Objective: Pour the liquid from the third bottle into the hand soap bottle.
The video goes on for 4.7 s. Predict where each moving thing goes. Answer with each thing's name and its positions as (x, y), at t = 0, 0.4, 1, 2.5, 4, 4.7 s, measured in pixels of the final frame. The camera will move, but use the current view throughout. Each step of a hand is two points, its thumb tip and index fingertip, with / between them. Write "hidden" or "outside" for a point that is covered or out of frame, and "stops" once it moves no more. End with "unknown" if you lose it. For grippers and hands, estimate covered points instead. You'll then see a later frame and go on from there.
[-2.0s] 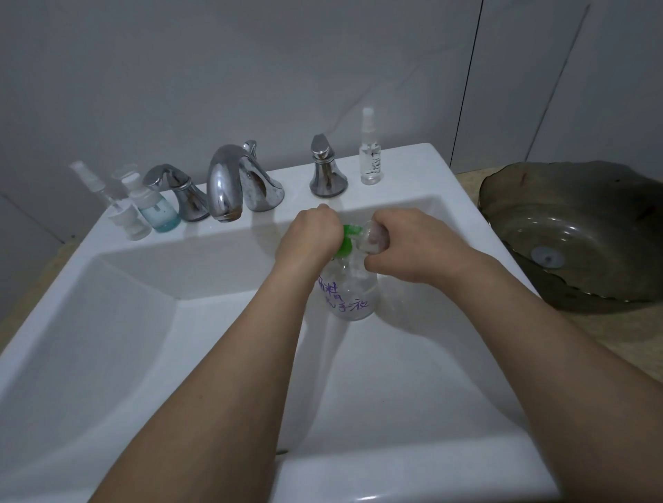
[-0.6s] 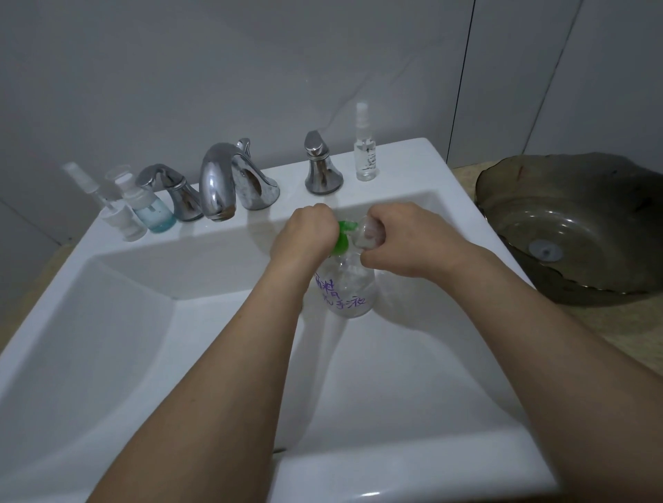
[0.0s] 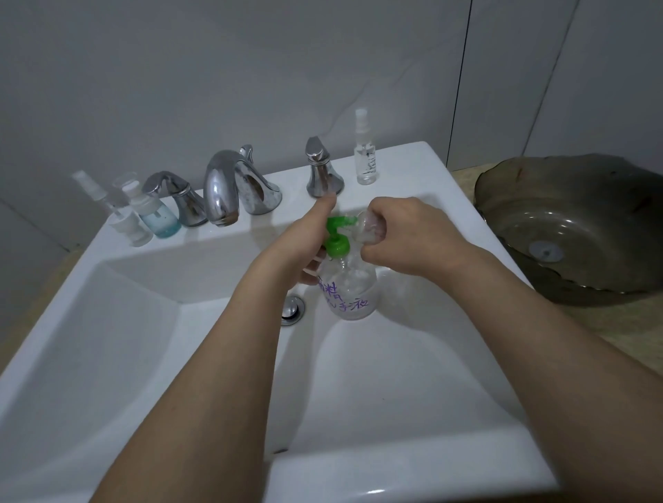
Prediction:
left hand: (334, 197)/(344, 246) (333, 218)/(351, 254) (337, 230)/(346, 247) (342, 223)/(336, 254) (340, 219)/(350, 253) (339, 215)/(351, 253)

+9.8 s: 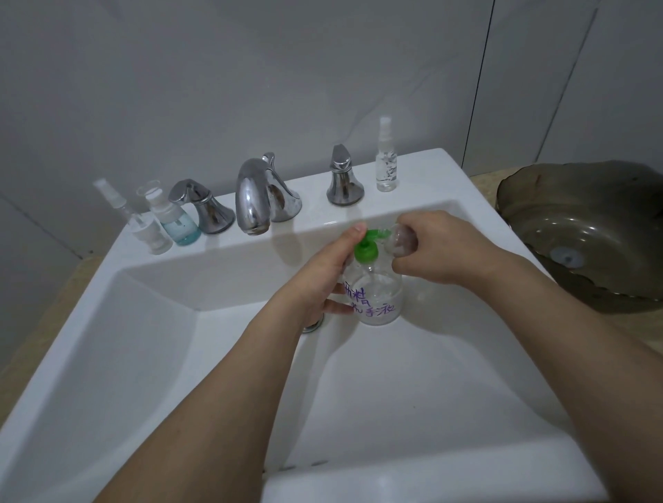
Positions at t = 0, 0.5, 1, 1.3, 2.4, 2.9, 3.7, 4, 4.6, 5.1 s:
left hand: (366, 224)/(376, 253) (362, 213)/(374, 250) (364, 227)/(373, 254) (364, 224)/(371, 249) (365, 226)/(373, 249) (347, 219)/(354, 246) (351, 243)/(360, 250) (354, 238)/(377, 256) (347, 237)/(359, 251) (349, 237)/(363, 257)

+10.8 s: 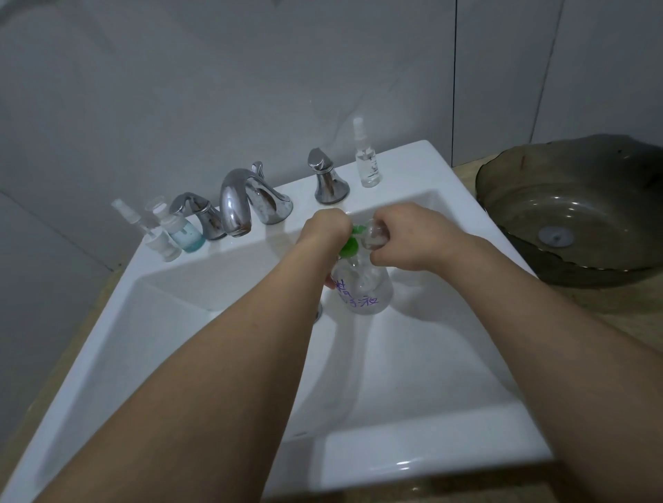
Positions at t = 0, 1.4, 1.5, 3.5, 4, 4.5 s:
left hand: (335, 237)/(347, 242) (341, 225)/(348, 255) (341, 223)/(344, 258) (334, 227)/(340, 245) (335, 229)/(344, 254) (330, 235)/(345, 248)

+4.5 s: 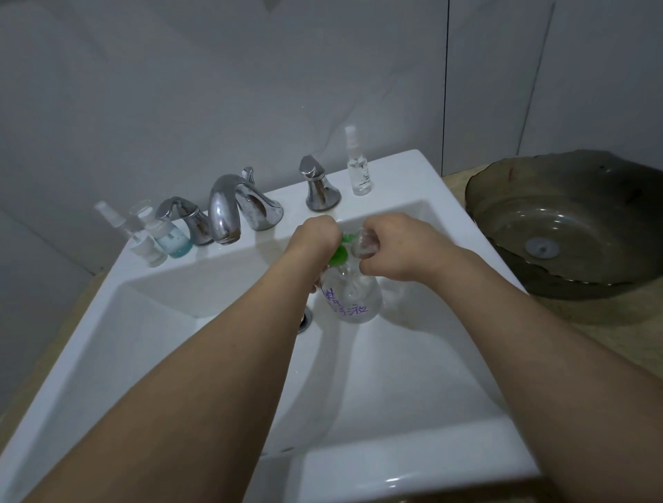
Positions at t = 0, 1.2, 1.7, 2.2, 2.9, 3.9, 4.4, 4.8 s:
left hand: (321, 242)/(335, 256) (325, 238)/(339, 257) (325, 239)/(339, 257) (326, 248)/(337, 255) (323, 240)/(335, 255) (325, 238)/(335, 264) (324, 243)/(336, 253) (330, 232)/(336, 263)

